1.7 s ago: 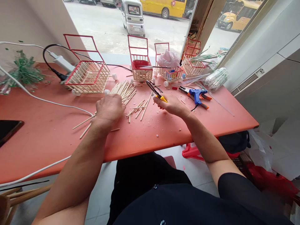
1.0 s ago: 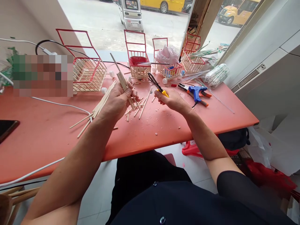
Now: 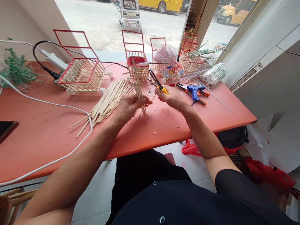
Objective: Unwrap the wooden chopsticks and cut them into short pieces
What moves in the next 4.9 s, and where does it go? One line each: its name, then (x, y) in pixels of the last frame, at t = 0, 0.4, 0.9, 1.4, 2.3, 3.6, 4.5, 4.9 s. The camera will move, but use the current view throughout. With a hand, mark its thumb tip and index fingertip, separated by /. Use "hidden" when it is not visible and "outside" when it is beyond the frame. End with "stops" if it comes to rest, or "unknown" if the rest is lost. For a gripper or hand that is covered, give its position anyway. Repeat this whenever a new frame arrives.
yellow-handled wire cutters: (160, 86) (161, 87) (160, 93) (159, 97) (158, 99) stops
bundle of wooden chopsticks: (140, 94) (139, 95) (141, 104) (141, 108) stops
left hand: (151, 98)/(148, 100) (152, 98)/(148, 100) (151, 106)/(149, 108) (150, 112)/(150, 113) stops
right hand: (149, 86)/(158, 96) (150, 85)/(158, 95) (150, 96)/(160, 103) (150, 102)/(161, 106) stops

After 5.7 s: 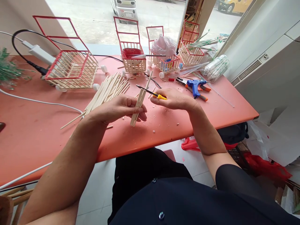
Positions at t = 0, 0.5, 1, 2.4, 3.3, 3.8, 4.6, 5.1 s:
bundle of wooden chopsticks: (138, 107) (138, 106) (136, 106) (130, 98) (128, 96) (130, 96) (130, 99) (132, 101)
left hand: (148, 112)/(146, 113) (148, 111)/(146, 113) (146, 112)/(144, 112) (141, 103)/(141, 100) (138, 97)/(145, 94) (138, 99)/(146, 95) (137, 102)/(143, 97) (139, 104)/(141, 102)
right hand: (147, 99)/(158, 103) (146, 100)/(157, 103) (145, 99)/(156, 103) (140, 93)/(155, 99) (142, 92)/(150, 99) (140, 91)/(155, 98) (144, 95)/(159, 101) (145, 98)/(155, 103)

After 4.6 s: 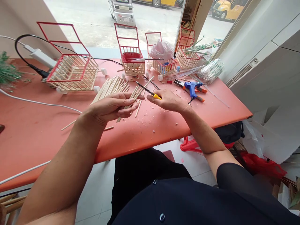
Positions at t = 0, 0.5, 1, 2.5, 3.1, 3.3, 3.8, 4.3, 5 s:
bundle of wooden chopsticks: (131, 101) (132, 102) (130, 99) (129, 92) stops
left hand: (137, 103)/(143, 98) (139, 105)/(141, 103) (139, 100)/(140, 100) (143, 98)/(139, 97) (141, 95)/(137, 97) (140, 94)/(137, 97) (140, 96)/(139, 99) stops
right hand: (144, 97)/(158, 102) (145, 99)/(154, 104) (144, 95)/(152, 98) (143, 94)/(149, 102) (142, 93)/(150, 102) (141, 93)/(151, 102) (141, 94)/(151, 103) (140, 93)/(152, 103) (140, 94)/(155, 103)

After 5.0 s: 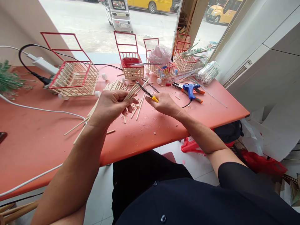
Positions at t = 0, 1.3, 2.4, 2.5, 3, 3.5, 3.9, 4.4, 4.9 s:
yellow-handled wire cutters: (150, 96) (153, 98) (158, 89) (160, 88) (161, 86) (157, 90) (158, 95) stops
bundle of wooden chopsticks: (128, 96) (123, 97) (126, 94) (131, 95) (139, 100) (140, 103) (141, 108) (140, 106) (138, 101)
left hand: (140, 99)/(137, 103) (134, 89)/(130, 92) (136, 87)/(134, 91) (141, 90)/(138, 94) (150, 101)/(147, 102) (151, 104)/(148, 106) (150, 111)/(148, 113) (148, 107)/(150, 110) (146, 99)/(148, 108)
right hand: (140, 97)/(155, 106) (147, 86)/(146, 106) (154, 73)/(147, 99) (156, 71)/(148, 98) (159, 69)/(147, 94) (147, 93)/(156, 99) (151, 100)/(158, 102) (151, 100)/(159, 102) (149, 98)/(159, 103)

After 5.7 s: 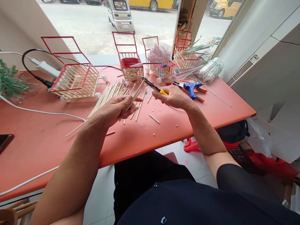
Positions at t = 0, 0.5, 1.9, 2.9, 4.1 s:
yellow-handled wire cutters: (158, 90) (156, 92) (149, 92) stops
bundle of wooden chopsticks: (131, 99) (110, 90) (119, 93) (115, 92) (114, 92)
left hand: (139, 96)/(140, 104) (127, 86)/(126, 91) (136, 96)/(135, 88) (136, 98)/(138, 93) (137, 94)/(140, 93)
right hand: (147, 91)/(160, 101) (144, 93)/(158, 103) (140, 97)/(155, 96) (138, 97)/(155, 101) (139, 96)/(149, 102)

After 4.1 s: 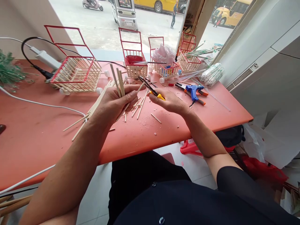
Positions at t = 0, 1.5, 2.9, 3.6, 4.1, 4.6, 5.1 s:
right hand: (144, 95)/(152, 101) (144, 95)/(157, 100) (145, 96)/(154, 103) (144, 98)/(161, 100) (145, 97)/(152, 104) (144, 96)/(158, 102) (144, 97)/(161, 102)

